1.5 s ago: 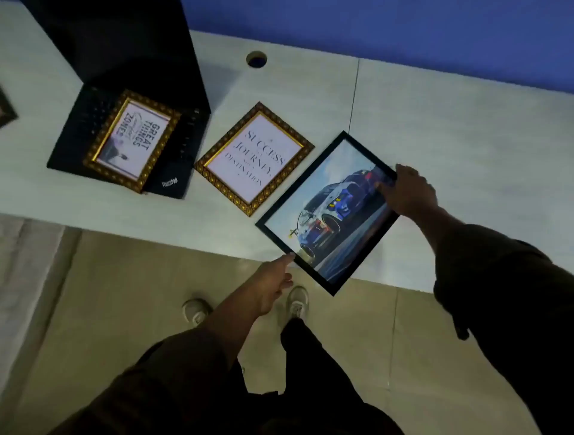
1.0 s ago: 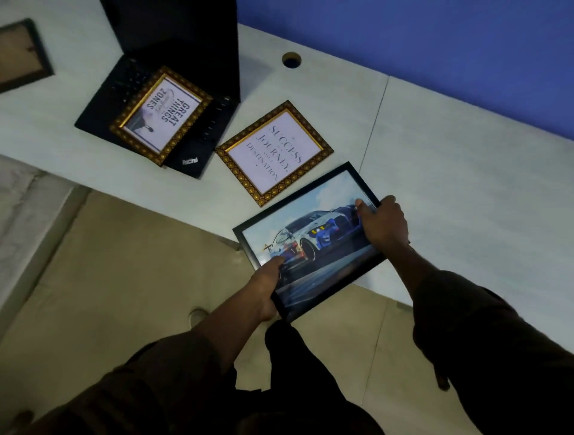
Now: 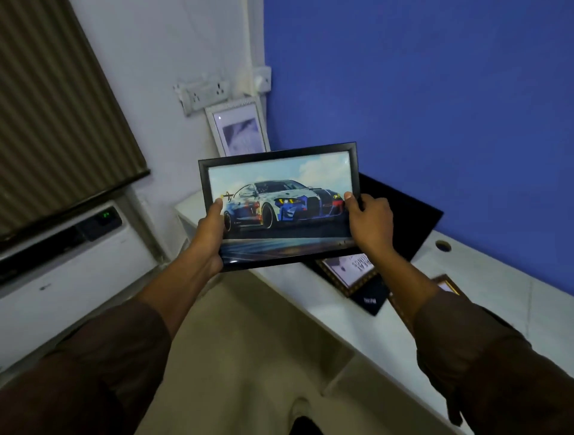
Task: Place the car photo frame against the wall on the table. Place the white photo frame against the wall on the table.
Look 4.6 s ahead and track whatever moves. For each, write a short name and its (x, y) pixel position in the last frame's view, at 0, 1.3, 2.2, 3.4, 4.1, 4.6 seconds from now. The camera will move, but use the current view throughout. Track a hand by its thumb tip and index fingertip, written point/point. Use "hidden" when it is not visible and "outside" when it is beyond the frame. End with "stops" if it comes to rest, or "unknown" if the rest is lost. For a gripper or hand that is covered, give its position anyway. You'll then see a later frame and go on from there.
black car photo frame: (283, 206) (313, 115) (325, 153) (330, 153) stops
white patterned "Small Steps" photo frame: (239, 133) (239, 133) (239, 133) (239, 133) (241, 142) (247, 142)
left hand: (221, 197)/(237, 212) (285, 97)/(277, 109) (307, 142)/(301, 146) (211, 157)/(209, 164) (226, 158)/(223, 164) (226, 156)/(223, 162)
right hand: (349, 190)/(351, 205) (347, 109)/(359, 124) (346, 149)/(355, 163) (259, 137)/(268, 140) (264, 134)/(266, 136) (276, 135)/(274, 137)

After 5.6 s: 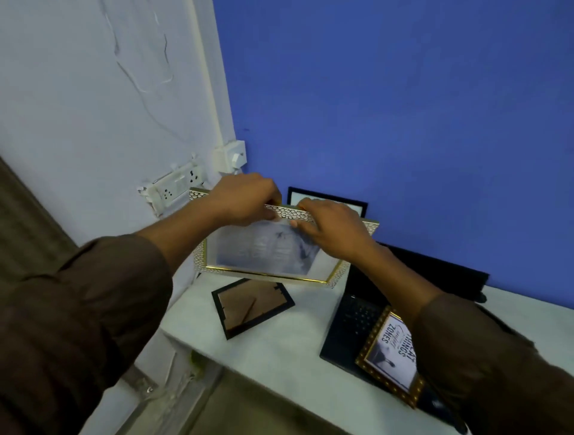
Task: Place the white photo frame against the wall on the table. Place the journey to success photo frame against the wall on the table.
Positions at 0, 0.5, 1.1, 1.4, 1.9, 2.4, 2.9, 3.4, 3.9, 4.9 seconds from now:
white patterned "Small Steps" photo frame: (272, 244) (357, 238) (550, 238) outside (556, 265) (539, 270) (534, 271) (531, 265) stops
gold "Success is a Journey" photo frame: (509, 391) (509, 391) (509, 391) (509, 391) (509, 391) (509, 391) (509, 391) (515, 399) (537, 427) (321, 358)
left hand: (280, 212)/(276, 205) (302, 300)/(293, 269) (513, 254)/(495, 238) outside/(565, 233) (549, 258)/(541, 247) (536, 268)/(525, 250) (531, 282)/(498, 264) (511, 369)/(479, 373) (505, 390)/(489, 396) (275, 359)/(282, 368)
right hand: (291, 219)/(299, 212) (423, 233)/(424, 256) outside outside outside outside outside outside outside (355, 329)/(348, 337)

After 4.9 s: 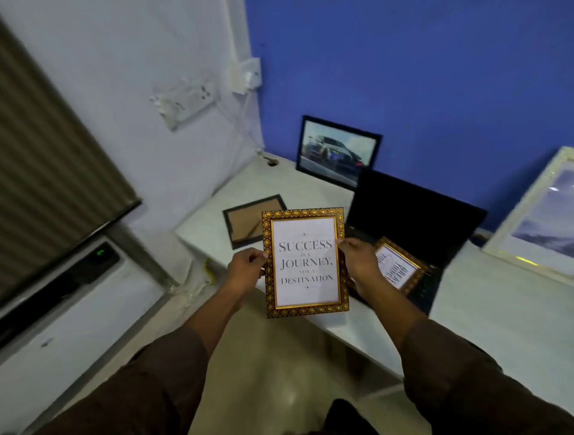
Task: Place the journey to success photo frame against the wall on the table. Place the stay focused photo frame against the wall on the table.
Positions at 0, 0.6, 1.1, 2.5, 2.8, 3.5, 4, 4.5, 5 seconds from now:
gold "Success is a Journey" photo frame: (305, 262) (250, 203) (239, 177) (230, 178) stops
brown "Stay Focused" photo frame: (251, 221) (251, 221) (251, 221) (251, 221) (251, 221) (258, 226) (253, 202) (272, 211) (295, 243)
left hand: (263, 256)/(269, 263) (212, 200)/(217, 206) (209, 180)/(211, 181) (206, 175)/(209, 180) (209, 182)/(210, 183) (231, 221)/(226, 231) (253, 231)/(244, 208) (256, 215)/(258, 206) (267, 247)/(272, 240)
right hand: (339, 241)/(331, 248) (275, 172)/(273, 178) (259, 151)/(258, 148) (239, 157)/(245, 152) (248, 167)/(256, 162) (276, 207)/(282, 211) (261, 181)/(265, 186) (299, 185)/(305, 195) (333, 227)/(319, 240)

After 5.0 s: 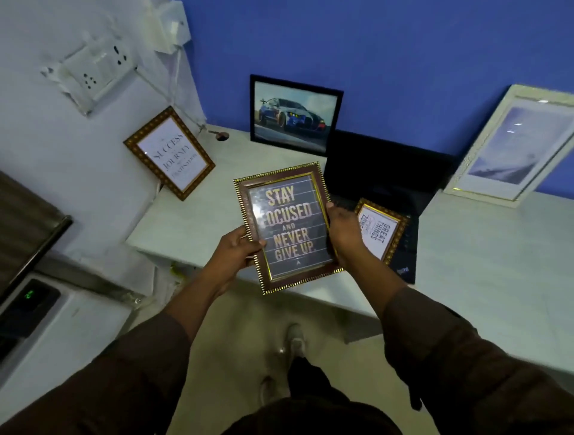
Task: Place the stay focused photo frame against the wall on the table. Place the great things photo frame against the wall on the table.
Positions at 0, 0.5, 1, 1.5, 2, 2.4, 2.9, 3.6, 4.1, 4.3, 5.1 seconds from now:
brown "Stay Focused" photo frame: (289, 227) (345, 241) (458, 238) (506, 241) (501, 233) (500, 233) (499, 233) (509, 235) stops
gold "Great Things" photo frame: (377, 232) (377, 232) (377, 232) (377, 232) (377, 232) (377, 232) (377, 232) (372, 235) (368, 238) (366, 232) (307, 242)
left hand: (264, 241)/(266, 231) (297, 224)/(333, 241) (440, 209)/(456, 225) (502, 204)/(516, 225) (498, 202)/(514, 216) (493, 199)/(509, 212) (467, 209)/(461, 222) (362, 216)/(361, 218) (348, 222)/(347, 228) (345, 211)/(341, 216) (266, 219)/(280, 228)
right hand: (330, 203)/(316, 219) (410, 232)/(389, 241) (547, 240)/(515, 247) outside/(553, 254) (572, 232)/(544, 247) (566, 238)/(553, 250) (544, 264)/(532, 273) (417, 236)/(414, 244) (389, 241)/(388, 239) (389, 228)/(388, 227) (358, 235)/(342, 235)

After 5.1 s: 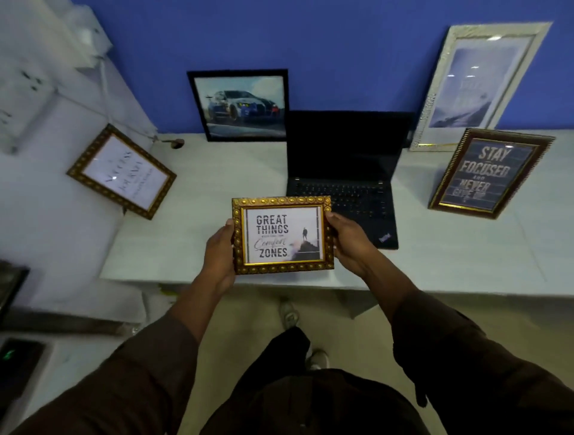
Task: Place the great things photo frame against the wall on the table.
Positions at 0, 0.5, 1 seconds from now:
gold "Great Things" photo frame: (283, 234) (240, 250) (214, 215)
left hand: (233, 221)/(250, 227) (183, 243)/(221, 247) (156, 200)/(187, 200)
right hand: (330, 216)/(314, 219) (271, 209)/(260, 219) (217, 162)/(217, 183)

